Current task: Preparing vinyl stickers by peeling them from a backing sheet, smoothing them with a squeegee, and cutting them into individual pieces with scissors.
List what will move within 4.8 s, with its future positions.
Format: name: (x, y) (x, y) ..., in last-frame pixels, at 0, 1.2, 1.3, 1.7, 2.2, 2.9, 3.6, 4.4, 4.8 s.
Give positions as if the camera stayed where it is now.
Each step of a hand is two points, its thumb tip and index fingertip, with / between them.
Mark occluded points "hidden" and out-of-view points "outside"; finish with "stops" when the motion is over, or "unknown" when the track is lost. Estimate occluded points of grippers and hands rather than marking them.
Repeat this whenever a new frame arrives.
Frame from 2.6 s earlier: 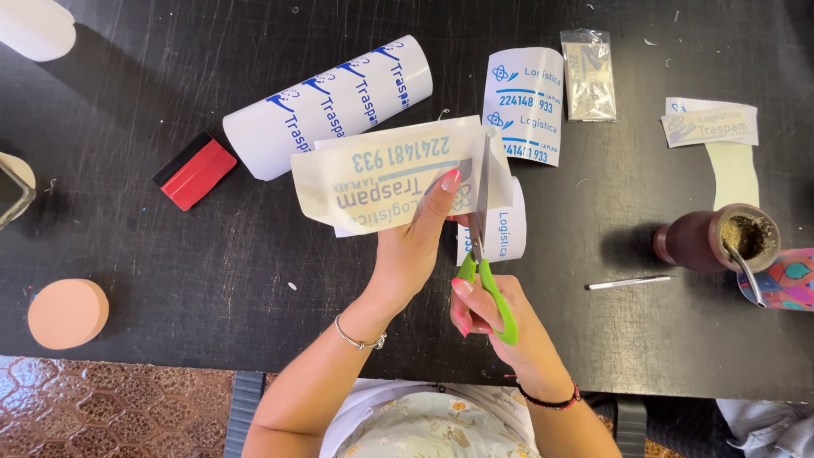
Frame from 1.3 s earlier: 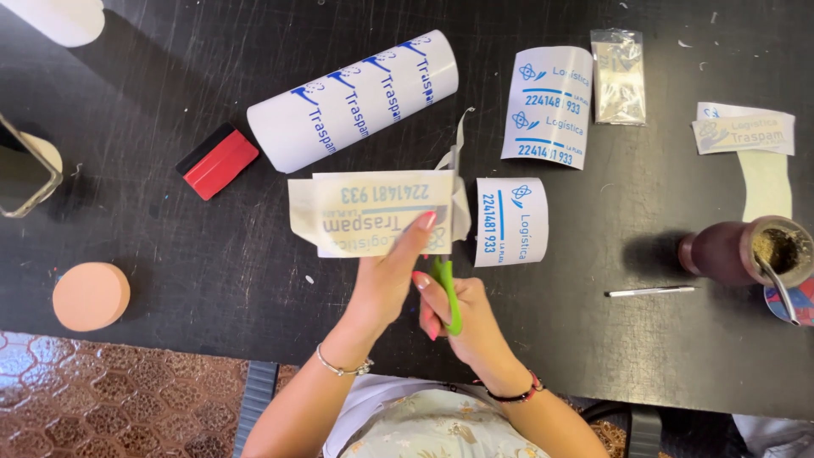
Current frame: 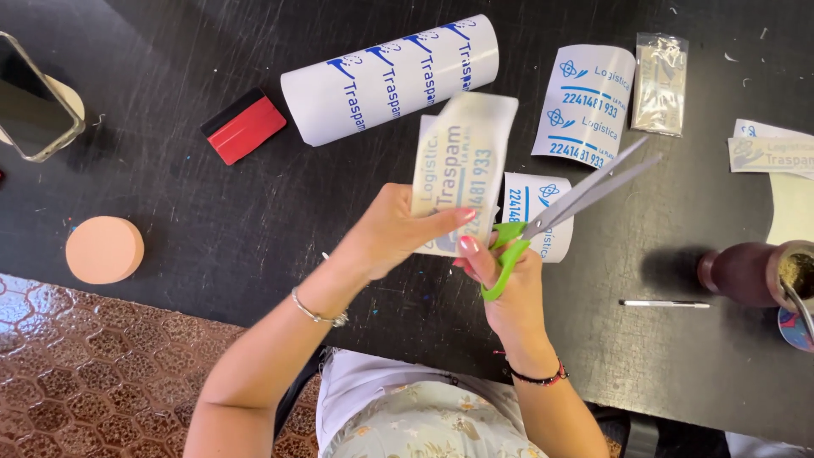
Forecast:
green-handled scissors: (529, 230) (492, 271) (492, 270) (493, 271) (494, 270) (496, 276) (506, 293) (444, 249) (452, 251)
logo sticker covered with transfer tape: (460, 176) (485, 138) (486, 137) (489, 141) (492, 146) (503, 174) (513, 216) (389, 226) (396, 237)
left hand: (477, 217)/(476, 211) (482, 186)/(497, 158) (481, 186)/(496, 158) (482, 187)/(498, 158) (483, 193)/(504, 170) (491, 215)/(512, 214) (498, 248)/(519, 238) (401, 250)/(410, 239) (415, 244)/(410, 232)
right hand: (470, 240)/(467, 247) (458, 294)/(465, 333) (459, 294)/(466, 335) (456, 290)/(468, 338) (453, 290)/(471, 342) (460, 272)/(475, 325) (473, 268)/(480, 313) (444, 249)/(431, 293) (404, 289)/(422, 306)

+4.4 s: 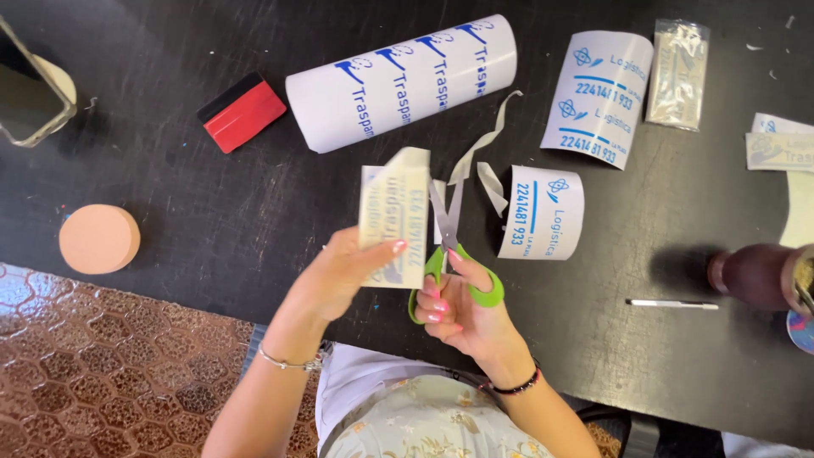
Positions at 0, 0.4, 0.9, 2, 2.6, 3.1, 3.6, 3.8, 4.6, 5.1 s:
green-handled scissors: (450, 247) (458, 248) (490, 250) (550, 237) (596, 235) (628, 230) (550, 260) (461, 299) (498, 267) (495, 268)
logo sticker covered with transfer tape: (394, 221) (402, 233) (437, 225) (451, 262) (482, 186) (462, 228) (415, 161) (418, 154) (435, 186) (433, 187)
left hand: (406, 248)/(415, 235) (421, 242)/(416, 228) (439, 184)/(445, 204) (454, 235)/(461, 234) (425, 300)/(437, 203) (503, 248)/(505, 242) (459, 175)/(467, 201) (460, 174)/(457, 136) (478, 207)/(487, 182) (479, 211)/(486, 186)
right hand: (450, 246)/(435, 292) (408, 287)/(425, 304) (445, 281)/(447, 278) (479, 253)/(482, 240) (517, 221)/(514, 201) (521, 225)/(526, 229) (528, 281)/(478, 298) (435, 329)/(452, 361) (462, 290)/(471, 340) (458, 292)/(471, 343)

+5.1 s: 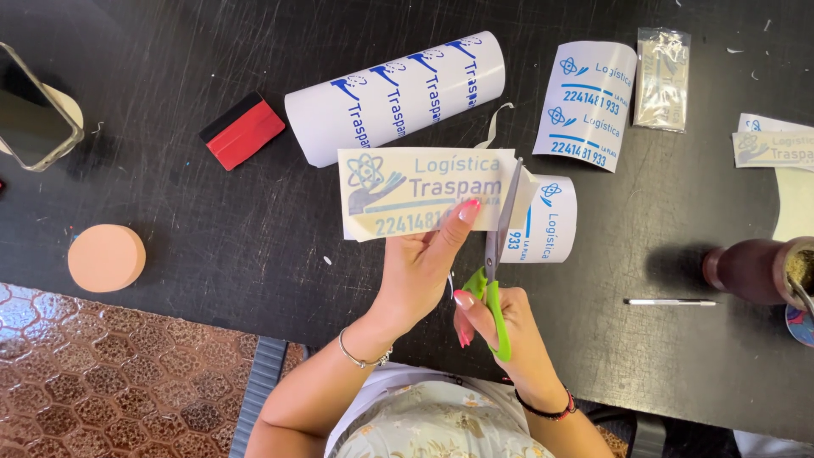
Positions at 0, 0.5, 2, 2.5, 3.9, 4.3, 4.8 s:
green-handled scissors: (491, 268) (489, 269) (479, 265) (442, 274) (483, 277) stops
logo sticker covered with transfer tape: (426, 192) (426, 196) (420, 202) (365, 181) (447, 171) stops
left hand: (471, 212)/(478, 189) (471, 214)/(479, 193) (464, 226)/(472, 204) (411, 202)/(417, 193) (470, 189)/(485, 182) (470, 192)/(485, 181) (472, 199)/(487, 183)
right hand: (456, 294)/(471, 344) (450, 292)/(467, 347) (438, 283)/(451, 339) (445, 286)/(440, 341) (448, 300)/(460, 340) (451, 298)/(460, 334) (450, 300)/(465, 341)

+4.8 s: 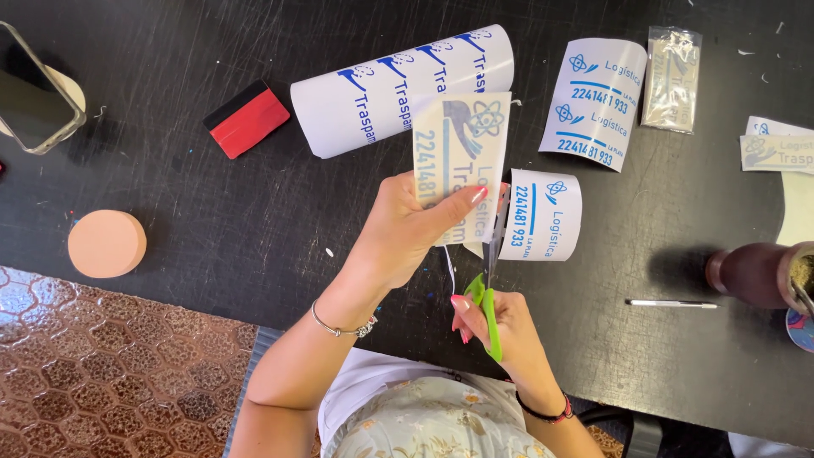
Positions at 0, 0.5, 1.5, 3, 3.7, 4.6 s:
green-handled scissors: (490, 272) (482, 275) (497, 283) (522, 279) (524, 276) (492, 205)
logo sticker covered with transfer tape: (459, 168) (451, 160) (467, 174) (505, 221) (507, 230) (414, 254)
left hand: (480, 194)/(495, 178) (476, 185)/(487, 169) (490, 203)/(504, 184) (518, 251)/(495, 278) (520, 264)/(501, 297) (410, 280)/(403, 279)
right hand: (453, 296)/(467, 338) (448, 302)/(457, 327) (461, 300)/(476, 346) (475, 287)/(486, 328) (485, 298)/(493, 325) (449, 237)/(457, 259)

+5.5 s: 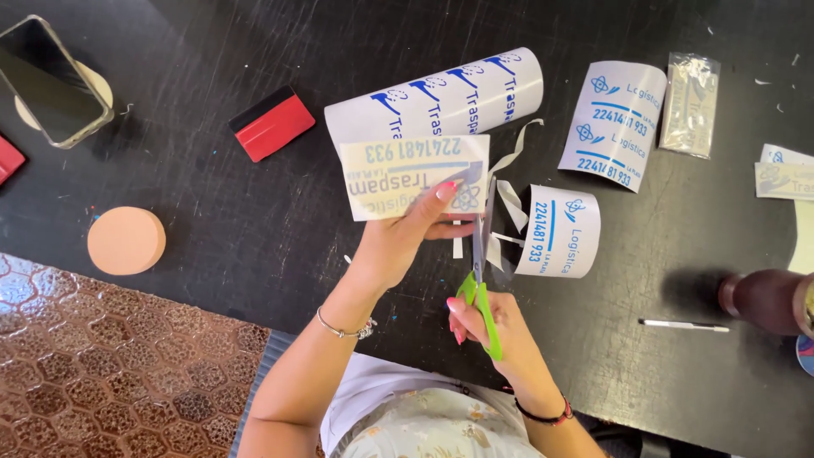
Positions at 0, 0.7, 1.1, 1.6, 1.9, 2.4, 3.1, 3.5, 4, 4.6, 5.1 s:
green-handled scissors: (478, 271) (489, 268) (492, 268) (506, 261) (506, 263) (508, 268) (513, 267) (511, 266) (485, 242) (469, 295) (492, 287)
logo sticker covered with transfer tape: (415, 178) (433, 187) (438, 190) (456, 215) (458, 215) (457, 224) (464, 234) (462, 233) (412, 210) (402, 182) (409, 198)
left hand: (448, 191)/(450, 156) (469, 202)/(475, 165) (473, 207)/(482, 175) (495, 232)/(501, 199) (492, 237)/(497, 202) (493, 253)/(498, 214) (497, 260)/(499, 217) (491, 263)/(492, 217) (446, 224)/(444, 200) (427, 185)/(433, 168) (425, 196)/(449, 189)
right hand: (447, 299)/(465, 338) (455, 288)/(478, 333) (455, 286)/(476, 334) (471, 272)/(475, 318) (468, 271)/(474, 319) (472, 275)/(467, 304) (480, 270)/(471, 308) (476, 268)/(474, 313) (454, 256)/(458, 307) (457, 323)/(465, 371) (494, 319)/(489, 366)

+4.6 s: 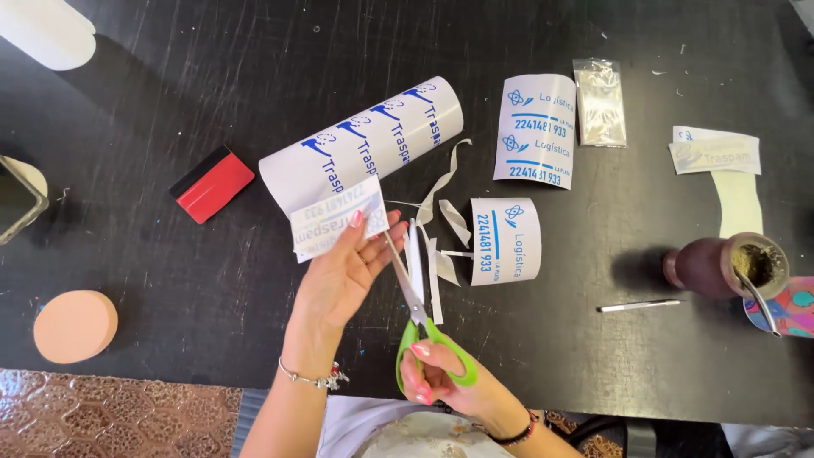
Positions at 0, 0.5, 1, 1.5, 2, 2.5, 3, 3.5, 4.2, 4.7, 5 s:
green-handled scissors: (420, 317) (440, 305) (442, 321) (481, 268) (488, 276) (501, 277) (514, 273) (554, 263) (573, 247) (576, 239) (544, 234)
logo sticker covered with transfer tape: (338, 219) (346, 234) (321, 230) (402, 251) (416, 256) (424, 257) (409, 303) (441, 265) (450, 279) (453, 272) (447, 297)
left hand: (361, 218)/(369, 200) (359, 230)/(386, 218) (349, 232)/(349, 198) (409, 279)/(407, 263) (392, 213)/(405, 225) (399, 214)/(417, 219) (436, 266)/(429, 287) (413, 281)/(417, 259) (405, 297)/(422, 279) (411, 280)/(423, 274) (446, 292)/(436, 277)
right hand: (411, 347)/(428, 393) (445, 336)/(451, 383) (448, 364)/(449, 400) (432, 293)/(439, 306) (436, 300)/(441, 312) (444, 304)/(450, 318) (463, 296)/(460, 299) (490, 266)/(490, 272) (506, 249)/(503, 255) (500, 244)/(502, 249) (471, 257)/(486, 260)

